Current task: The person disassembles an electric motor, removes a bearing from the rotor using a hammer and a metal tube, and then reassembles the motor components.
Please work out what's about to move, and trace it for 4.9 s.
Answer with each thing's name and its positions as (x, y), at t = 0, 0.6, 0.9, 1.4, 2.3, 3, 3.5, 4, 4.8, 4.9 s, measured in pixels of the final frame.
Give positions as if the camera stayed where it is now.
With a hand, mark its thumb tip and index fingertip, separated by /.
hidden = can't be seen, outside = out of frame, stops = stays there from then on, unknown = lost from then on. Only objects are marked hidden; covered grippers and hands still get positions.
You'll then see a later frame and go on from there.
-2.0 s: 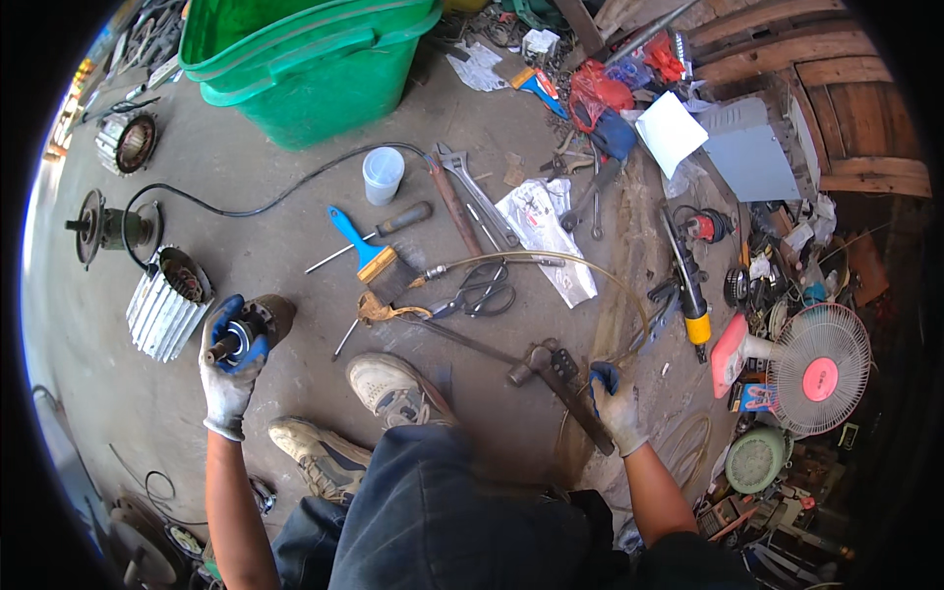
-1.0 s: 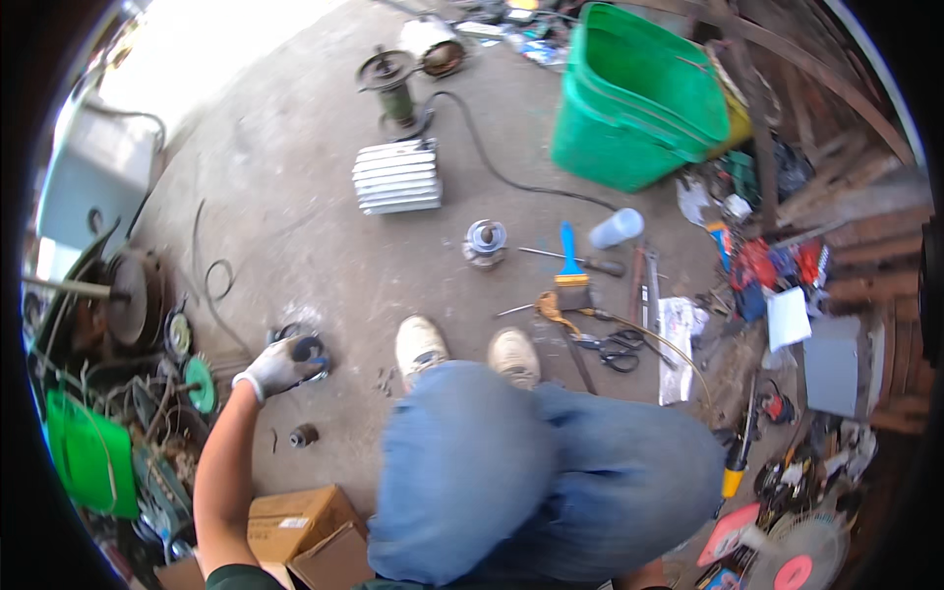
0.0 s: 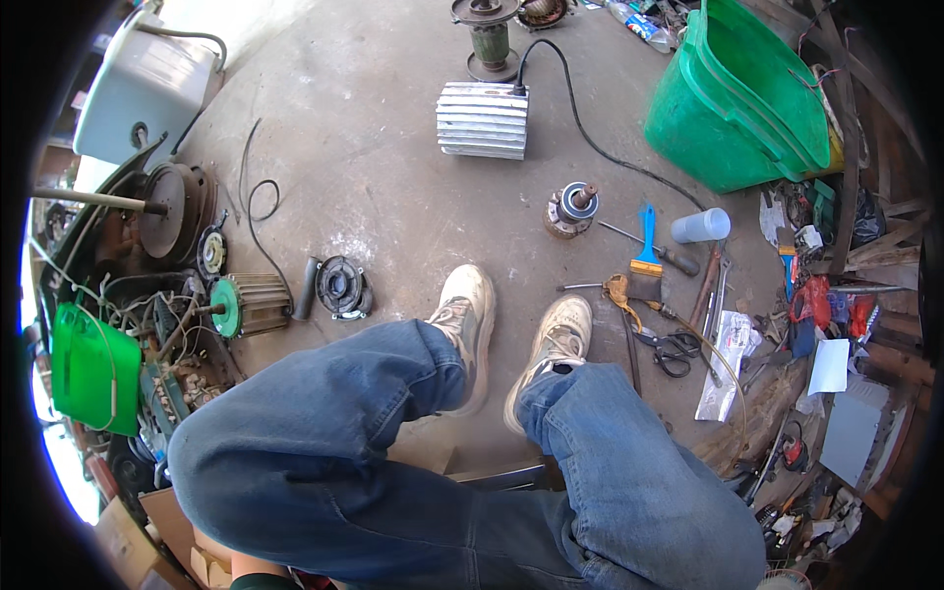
short gray metal tube: (307, 288) (307, 288) (307, 288) (321, 284) (624, 144) (617, 182) (610, 192) (609, 164) (603, 189) (601, 184)
large ball-peen hammer: hidden (678, 429) (678, 429) (678, 429) (678, 429) (871, 147) (730, 162) (802, 176) (725, 198) (705, 197)
left hand: (322, 372)/(310, 355) (313, 299)/(307, 277) (312, 292)/(306, 269) (327, 298)/(319, 291) (629, 193)/(623, 149) (633, 214)/(623, 194) (622, 221)/(619, 201) (629, 201)/(618, 181) (613, 213)/(600, 199) (613, 215)/(600, 195)
right hand: (586, 406)/(600, 403) (684, 379)/(697, 379) (700, 398)/(713, 392) (619, 465)/(639, 465) (644, 451)/(653, 449) (836, 238)/(845, 189) (718, 235)/(739, 208) (748, 251)/(756, 242) (710, 276)/(723, 245) (698, 270)/(720, 239)

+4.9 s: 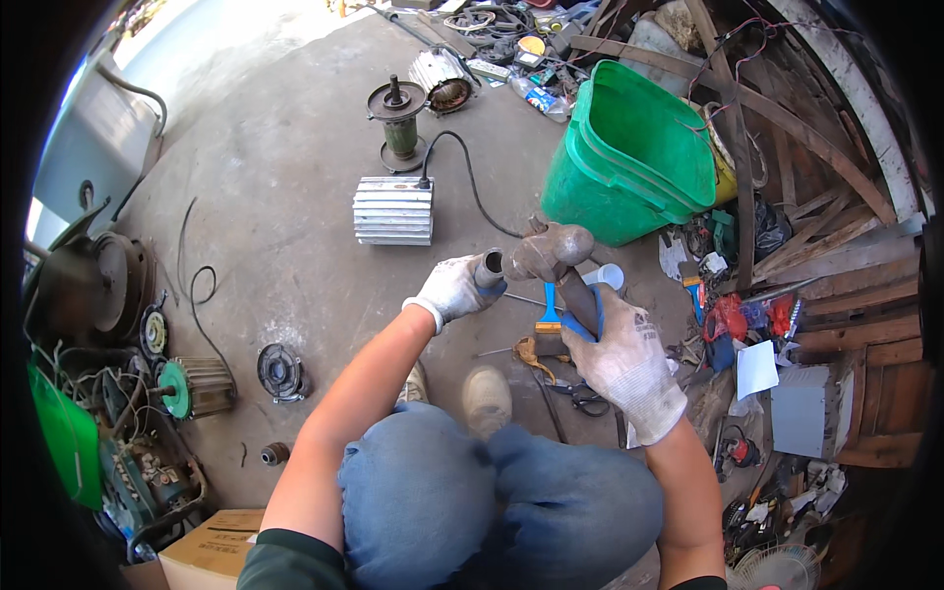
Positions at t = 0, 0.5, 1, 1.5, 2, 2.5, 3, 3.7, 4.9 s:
short gray metal tube: (488, 268) (504, 270) (497, 274) (500, 275) (490, 278) (506, 275) (494, 278) (493, 278) (323, 422)
large ball-peen hammer: (563, 274) (877, 275) hidden (596, 280) (565, 256) hidden (559, 265) (711, 210) hidden
left hand: (504, 292)/(492, 275) (511, 285)/(500, 275) (508, 290)/(496, 282) (509, 289)/(496, 275) (501, 288)/(488, 279) (501, 291)/(489, 279) (504, 296)/(491, 280) (502, 292)/(488, 278) (347, 444)/(335, 441)
right hand: (570, 330)/(589, 301) (823, 237)/(836, 178) (828, 213)/(839, 152) (589, 333)/(606, 315) (568, 317)/(585, 294) (861, 98)/(851, 121) (560, 329)/(582, 304) (671, 286)/(683, 253) (579, 473)/(586, 468)

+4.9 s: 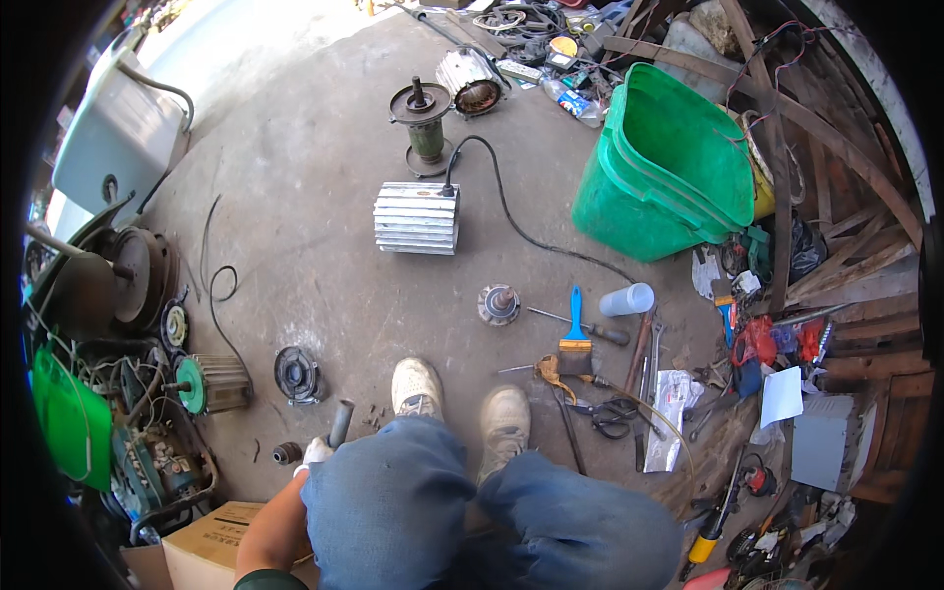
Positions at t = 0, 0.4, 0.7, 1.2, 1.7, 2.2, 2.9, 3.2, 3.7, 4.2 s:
motor rotor with shaft and bearings: (499, 305) (499, 305) (499, 305) (495, 312) (498, 315) (494, 314) (491, 312) (495, 311) (493, 313) (487, 290)
blue-handled paintbrush: (575, 336) (575, 336) (578, 330) (562, 343) (582, 286) (636, 406) (633, 452) stops
yellow air blow gun: (550, 370) (550, 370) (550, 370) (550, 370) (550, 370) (550, 370) (572, 381) (588, 392) (556, 399) (559, 396)
left hand: (362, 450)/(351, 446) (355, 474)/(343, 466) (406, 383)/(398, 355) (500, 340)/(502, 291) (497, 342)/(503, 293) (498, 340)/(496, 291) (505, 336)/(495, 289) (510, 337)/(499, 290) (506, 334)/(495, 291) (491, 292)/(484, 266)
right hand: (593, 495)/(601, 490) (603, 373)/(608, 365) (574, 347)/(593, 329) (553, 366)/(555, 339) (569, 324)/(574, 298) (642, 401)/(641, 393) (600, 410)/(605, 390) (601, 452)/(585, 435) (572, 449)/(581, 409) (560, 448)/(564, 417)

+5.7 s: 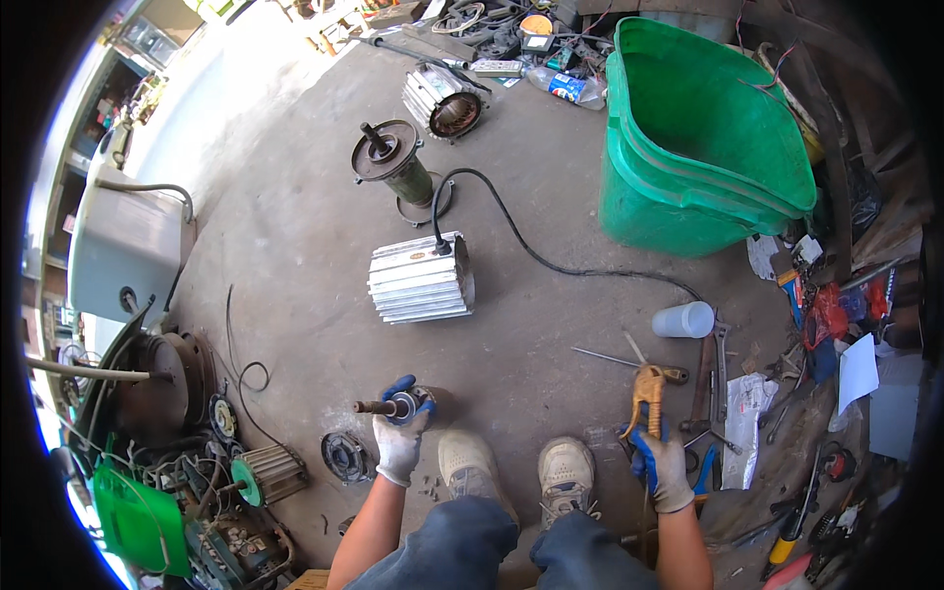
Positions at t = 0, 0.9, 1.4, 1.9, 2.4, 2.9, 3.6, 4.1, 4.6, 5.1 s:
motor rotor with shaft and bearings: (417, 404) (154, 542) outside (169, 561) (195, 507) (213, 502) (216, 512) (217, 525) (221, 519) (304, 474)
yellow air blow gun: (647, 394) (565, 424) (513, 476) (479, 420) (345, 329) (319, 328) (369, 221) (378, 173) (283, 269) (522, 422)
right hand: (634, 435)/(631, 426) (592, 444)/(585, 413) (557, 484)/(536, 462) (522, 432)/(494, 406) (381, 360)/(371, 336) (354, 344)/(342, 321) (389, 275)/(394, 256) (384, 238)/(395, 214) (304, 318)/(311, 289) (535, 470)/(530, 444)

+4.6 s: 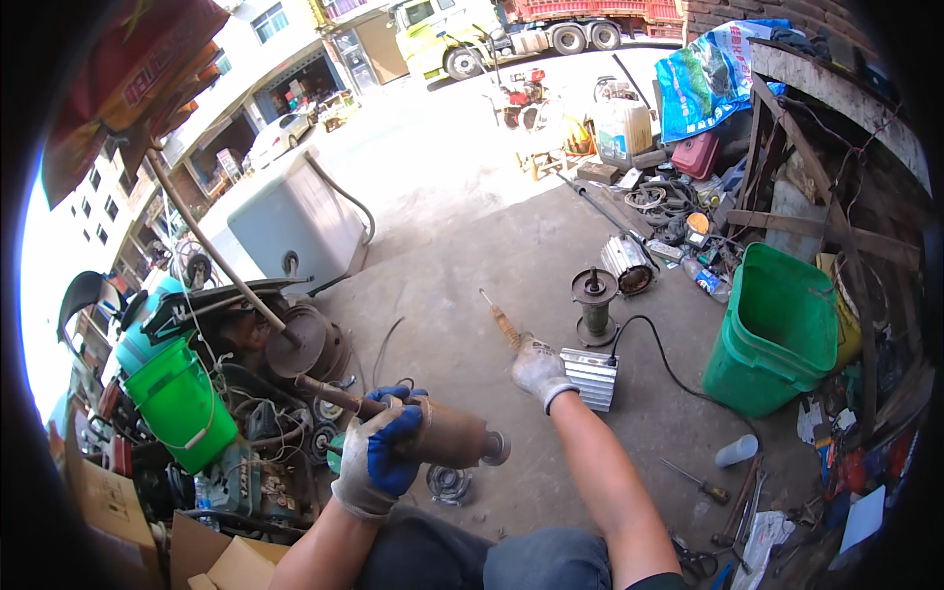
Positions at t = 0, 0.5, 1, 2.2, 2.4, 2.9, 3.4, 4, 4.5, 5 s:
motor rotor with shaft and bearings: (440, 432) (491, 442) (551, 454) (570, 478) (575, 482) (617, 483) (633, 480) stops
yellow air blow gun: (504, 326) (629, 469) (650, 550) hidden hidden hidden hidden hidden hidden hidden
left hand: (408, 414)/(401, 388) (487, 431)/(483, 421) (557, 459)/(556, 441) (564, 467)/(558, 473) (460, 470)/(450, 469) (420, 487)/(410, 481) (433, 486)/(424, 480) (431, 485)/(422, 480) (431, 485)/(424, 482) (420, 482)/(406, 480)
right hand: (516, 361)/(523, 347) (625, 502)/(622, 491) (656, 568)/(656, 558) (565, 504)/(590, 469) (570, 502)/(591, 474) (619, 489)/(620, 476) (633, 478)/(631, 479) stops

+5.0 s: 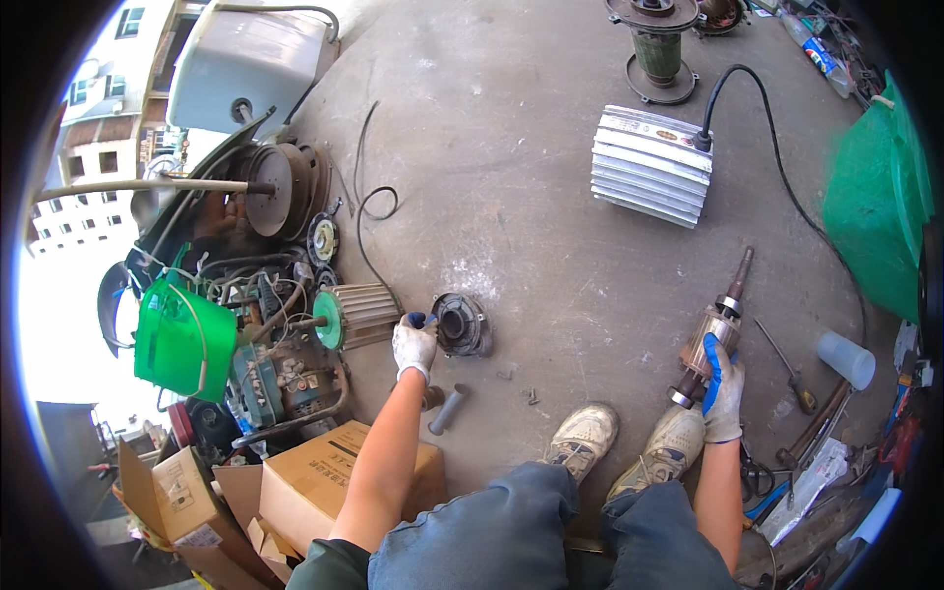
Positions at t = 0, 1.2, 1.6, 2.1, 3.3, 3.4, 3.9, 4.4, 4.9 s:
motor rotor with shaft and bearings: (711, 341) (750, 391) (731, 391) (747, 382) hidden hidden hidden hidden hidden
large ball-peen hammer: hidden hidden hidden hidden hidden (683, 555) (669, 533) (773, 560) (796, 515)
round dark motor end cover: (459, 323) (592, 350) (662, 387) (659, 396) (705, 372) (714, 379) (711, 388) (743, 384) (737, 388)
left hand: (434, 320)/(418, 318) (552, 368)/(565, 345) (630, 396)/(649, 364) (614, 402)/(640, 366) (688, 361)/(693, 331) (695, 366)/(703, 333) (698, 370)/(705, 335) (729, 331)/(731, 328) (732, 331)/(733, 336)
right hand: (714, 338)/(709, 334) (759, 437)/(787, 345) (699, 447)/(774, 340) (774, 410)/(769, 339) (734, 432)/(735, 414) (761, 482)/(761, 472) (644, 538)/(665, 540) (752, 552)/(768, 540) (772, 478)/(809, 445)

